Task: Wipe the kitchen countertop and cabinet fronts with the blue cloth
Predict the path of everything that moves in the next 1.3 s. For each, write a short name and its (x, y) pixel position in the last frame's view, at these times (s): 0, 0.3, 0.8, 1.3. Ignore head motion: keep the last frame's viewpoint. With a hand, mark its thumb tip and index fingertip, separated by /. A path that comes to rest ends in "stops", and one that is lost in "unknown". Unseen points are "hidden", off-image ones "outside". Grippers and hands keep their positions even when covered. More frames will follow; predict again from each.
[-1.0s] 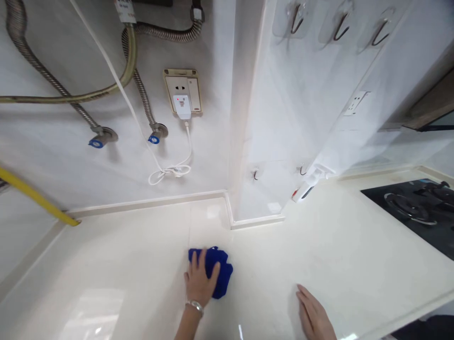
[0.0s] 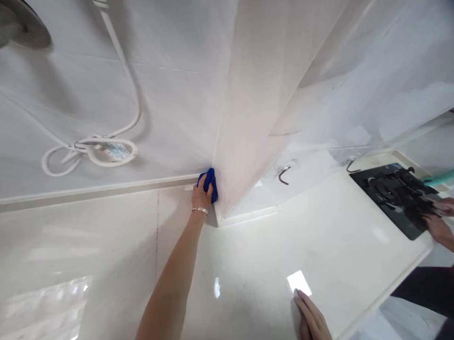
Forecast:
blue cleaning cloth: (209, 185) (216, 218) (249, 260) (242, 237)
left hand: (209, 185)/(204, 176) (216, 218)/(211, 205) (250, 273)/(252, 255) (247, 238)/(247, 227)

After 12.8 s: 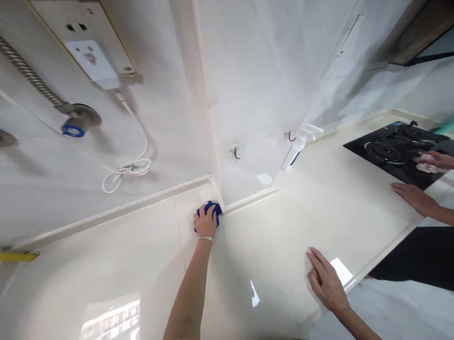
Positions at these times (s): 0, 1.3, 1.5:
blue cleaning cloth: (211, 213) (215, 223) (230, 253)
left hand: (214, 212)/(214, 205) (218, 225)/(224, 217) (230, 247)/(236, 242)

